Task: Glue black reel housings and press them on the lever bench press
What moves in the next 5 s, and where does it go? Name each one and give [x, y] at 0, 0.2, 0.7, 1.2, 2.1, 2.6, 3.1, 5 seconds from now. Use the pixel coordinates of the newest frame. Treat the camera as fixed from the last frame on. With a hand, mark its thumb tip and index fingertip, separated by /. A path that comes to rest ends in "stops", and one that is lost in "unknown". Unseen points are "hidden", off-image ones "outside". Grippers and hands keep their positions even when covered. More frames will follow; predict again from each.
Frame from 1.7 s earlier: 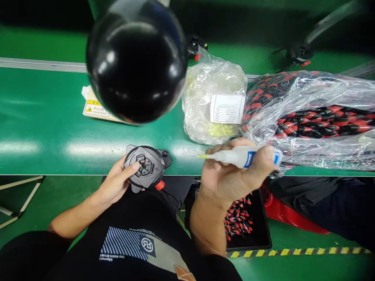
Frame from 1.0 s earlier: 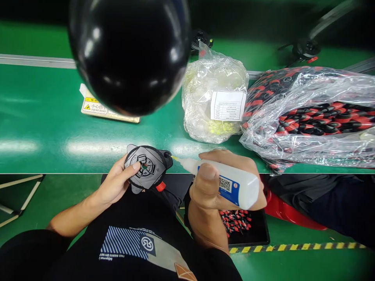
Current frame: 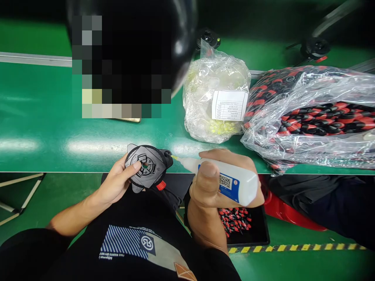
black reel housing with red tab: [146, 166] [146, 166] [147, 166] [146, 165] [147, 165] [146, 165] [146, 165] [135, 147]
white glue bottle with blue label: [226, 180] [223, 179] [223, 178] [224, 185] [222, 189] [216, 186] [221, 187] [220, 155]
left hand: [143, 161]/[145, 158] [142, 161]/[144, 158] [142, 161]/[144, 159] [142, 163]/[145, 158] [141, 167]/[145, 154] [143, 172]/[143, 155] [143, 172]/[143, 157] [133, 146]/[143, 140]
right hand: [201, 163]/[203, 162] [197, 161]/[204, 161] [199, 161]/[204, 158] [199, 168]/[200, 165] [185, 164]/[192, 157] [191, 168]/[198, 165] [196, 168]/[194, 166] [162, 115]/[160, 114]

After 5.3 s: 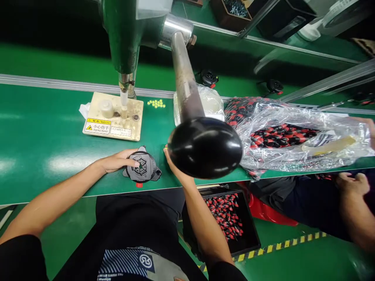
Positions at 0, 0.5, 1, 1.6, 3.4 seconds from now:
black reel housing with red tab: [141, 166] [144, 162] [144, 167] [146, 168] [107, 105]
small yellow cap: [166, 146] [167, 166] hidden hidden hidden
left hand: [144, 165]/[147, 158] [144, 160]/[147, 154] [144, 169]/[150, 160] [148, 177]/[141, 149] [108, 105]/[110, 92]
right hand: [165, 149]/[164, 149] [164, 167]/[166, 165] [159, 175]/[162, 172] [163, 173]/[160, 173] [137, 162]/[131, 159]

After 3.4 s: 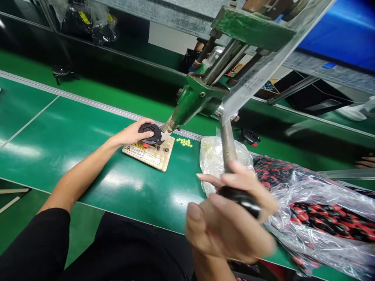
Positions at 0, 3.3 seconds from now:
black reel housing with red tab: [151, 133] [73, 106]
press lever with black ball knob: [239, 203] [202, 191]
left hand: [154, 134]/[155, 125] [61, 97]/[68, 107]

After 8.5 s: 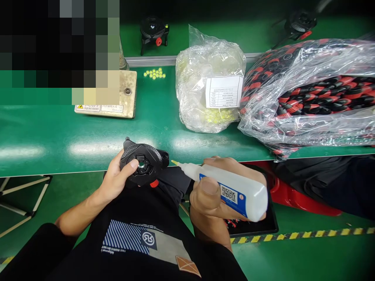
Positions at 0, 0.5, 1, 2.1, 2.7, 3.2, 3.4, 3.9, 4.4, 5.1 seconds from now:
black reel housing with red tab: [142, 163] [143, 164] [143, 164] [142, 158] [137, 144] [135, 145] [135, 145] [135, 145] [137, 138] [139, 139]
white glue bottle with blue label: hidden [215, 190] hidden [230, 155] [209, 143] stops
left hand: [137, 160]/[141, 155] [141, 162]/[142, 153] [140, 162]/[142, 152] [142, 152]/[142, 149] [137, 138]/[144, 136] [135, 142]/[143, 139] [135, 141]/[139, 136] [133, 143]/[145, 140] [136, 136]/[144, 132] [140, 138]/[148, 133]

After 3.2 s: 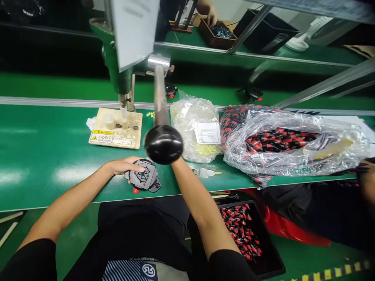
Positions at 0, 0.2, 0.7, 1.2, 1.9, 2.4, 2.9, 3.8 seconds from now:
black reel housing with red tab: [144, 175] [141, 174] [137, 173] [144, 168] [146, 168] [150, 170] [104, 114] [117, 120]
press lever with black ball knob: [163, 144] [163, 144] [163, 144] [163, 144] [163, 144] [163, 144] [163, 144] [160, 158]
small yellow cap: hidden hidden hidden [166, 168] [163, 172] [161, 176] hidden hidden
left hand: [145, 172]/[150, 168] [144, 171]/[146, 166] [143, 173]/[151, 170] [147, 167]/[151, 163] [149, 169]/[154, 163] [145, 168]/[145, 149] [106, 112]/[108, 103] [109, 116]/[115, 107]
right hand: [154, 130]/[154, 124] [154, 131]/[155, 122] [160, 160]/[158, 158] [165, 169]/[167, 170] [162, 174]/[163, 177] [166, 180]/[162, 179] [162, 181]/[159, 186] [129, 159]/[127, 162]

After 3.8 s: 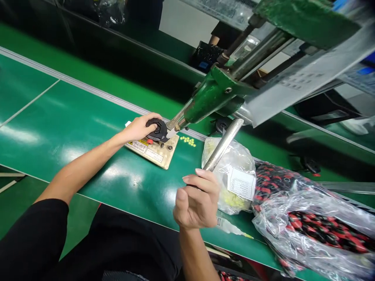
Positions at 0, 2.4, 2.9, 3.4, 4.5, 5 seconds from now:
black reel housing with red tab: [157, 130] hidden hidden [127, 85] stops
press lever with black ball knob: [198, 191] [295, 221] stops
right hand: [182, 186]/[181, 190] [185, 208]/[182, 205] [186, 209]/[182, 206] [213, 235]/[217, 241] outside unknown

